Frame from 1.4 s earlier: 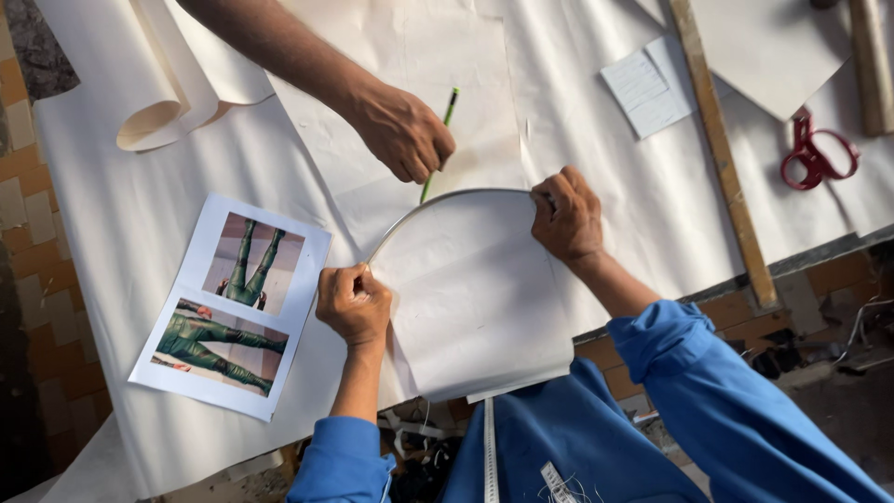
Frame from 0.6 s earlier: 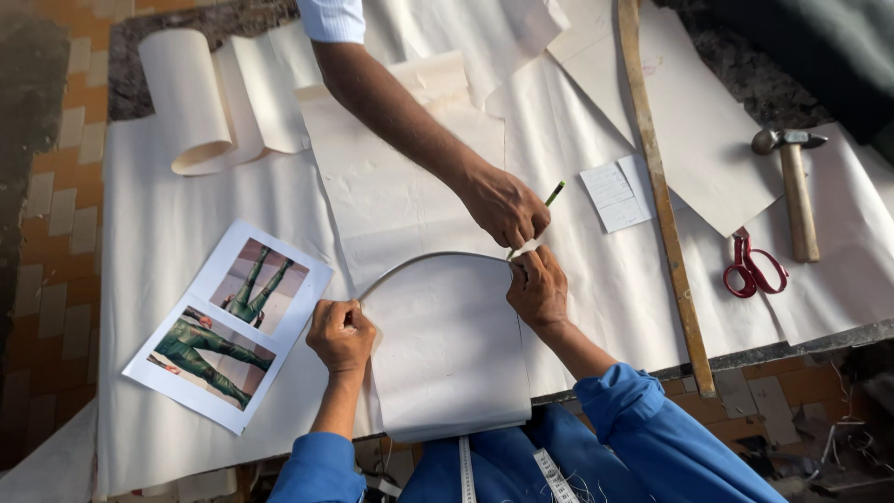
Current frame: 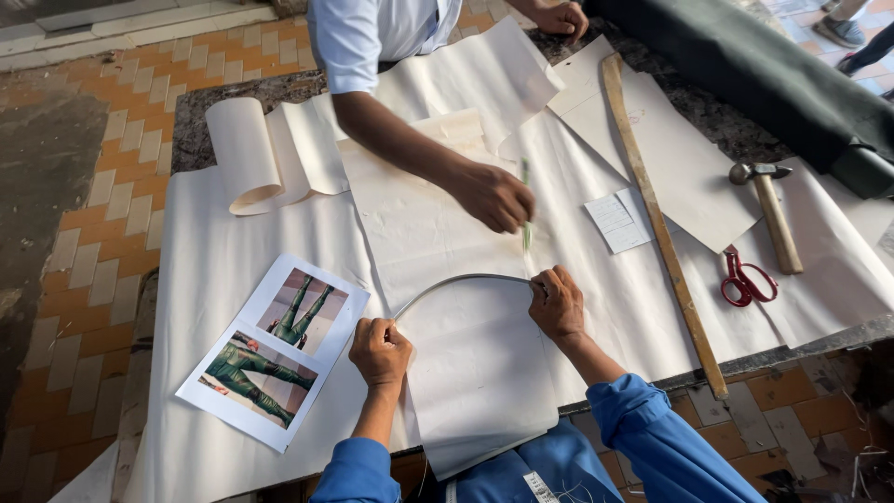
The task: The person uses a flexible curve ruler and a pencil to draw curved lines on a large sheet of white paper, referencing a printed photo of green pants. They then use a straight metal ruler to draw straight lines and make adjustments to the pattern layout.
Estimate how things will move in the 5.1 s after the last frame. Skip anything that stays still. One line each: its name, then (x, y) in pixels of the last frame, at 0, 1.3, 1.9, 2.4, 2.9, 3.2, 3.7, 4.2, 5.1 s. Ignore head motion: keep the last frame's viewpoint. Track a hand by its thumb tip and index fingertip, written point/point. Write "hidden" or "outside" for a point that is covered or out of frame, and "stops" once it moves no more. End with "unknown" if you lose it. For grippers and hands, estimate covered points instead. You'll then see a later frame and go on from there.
flexible metal ruler: (461, 277) (554, 357) (466, 339) (459, 310) (465, 305) (458, 293) (459, 297) (461, 296) (458, 313)
long white paper pattern piece: (454, 284) (446, 281) (453, 258) (440, 212) stops
left hand: (387, 326)/(391, 326) (393, 295)/(346, 286) (393, 211)/(371, 208) (402, 339)/(404, 316) (388, 319)/(399, 312) (384, 310)/(380, 315) (387, 300)/(390, 327) (391, 301)/(393, 325) (391, 300)/(386, 318)
right hand: (535, 282)/(538, 283) (624, 386)/(617, 374) (548, 334)/(547, 326) (528, 299)/(522, 295) (547, 292)/(531, 284) (544, 282)/(533, 276) (538, 294)/(538, 285) (535, 267)/(537, 282) (525, 270)/(533, 291)

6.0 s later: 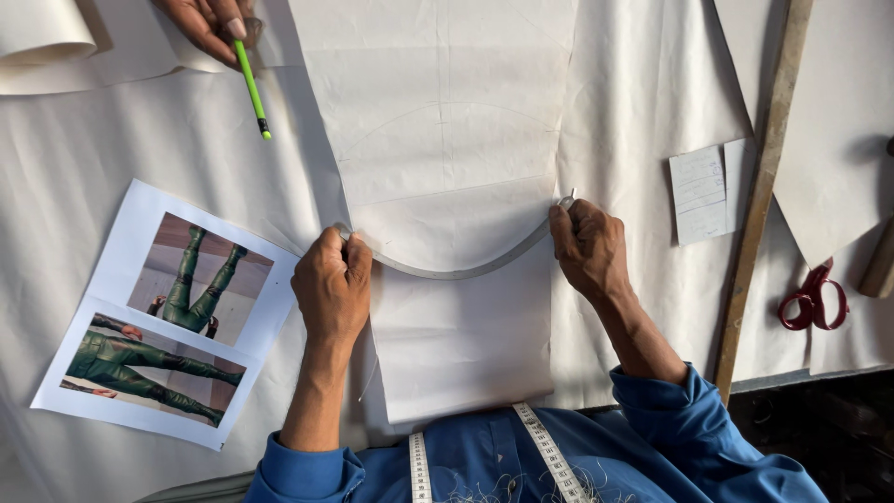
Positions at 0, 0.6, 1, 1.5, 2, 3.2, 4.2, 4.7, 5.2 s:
flexible metal ruler: (458, 275) (458, 277) (461, 275) (461, 279) (465, 280) (473, 283) (477, 285) (500, 314) (486, 347)
left hand: (359, 235)/(355, 259) (354, 235)/(352, 265) (356, 239)/(356, 271) (355, 242)/(355, 273) (357, 244)/(355, 271) (364, 248)/(361, 281) (361, 242)/(364, 268) (375, 301)/(389, 318) (358, 282)/(368, 298)
right hand: (556, 207)/(563, 241) (552, 213)/(563, 247) (556, 209)/(568, 242) (555, 212)/(566, 246) (555, 213)/(566, 246) (568, 212)/(570, 248) (574, 213)/(578, 253) (619, 348)/(618, 341) (572, 425)/(552, 416)

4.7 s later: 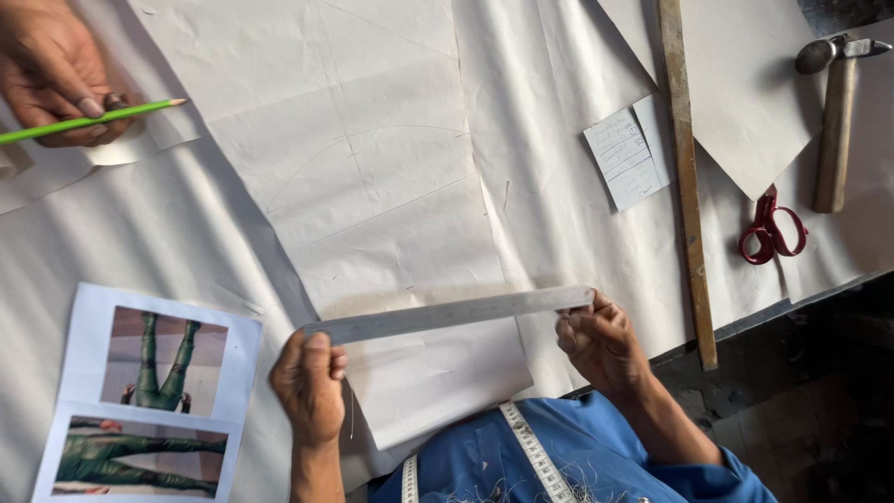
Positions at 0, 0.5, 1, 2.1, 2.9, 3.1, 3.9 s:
flexible metal ruler: (447, 314) (439, 350) (368, 362) (364, 345) (357, 346) (357, 340) (354, 339)
green pencil: (84, 122) (84, 122) (84, 122) (84, 122) (84, 122) (191, 96) (369, 269)
left hand: (319, 334)/(339, 346) (294, 321)/(311, 333) (309, 266)/(295, 281) (355, 315)/(306, 258) (354, 312)/(303, 242) stops
right hand: (575, 316)/(573, 310) (543, 405)/(529, 400) (426, 466)/(416, 467) (417, 452)/(416, 449) (249, 151)/(252, 99) (229, 100)/(244, 64) (349, 260)/(347, 256)

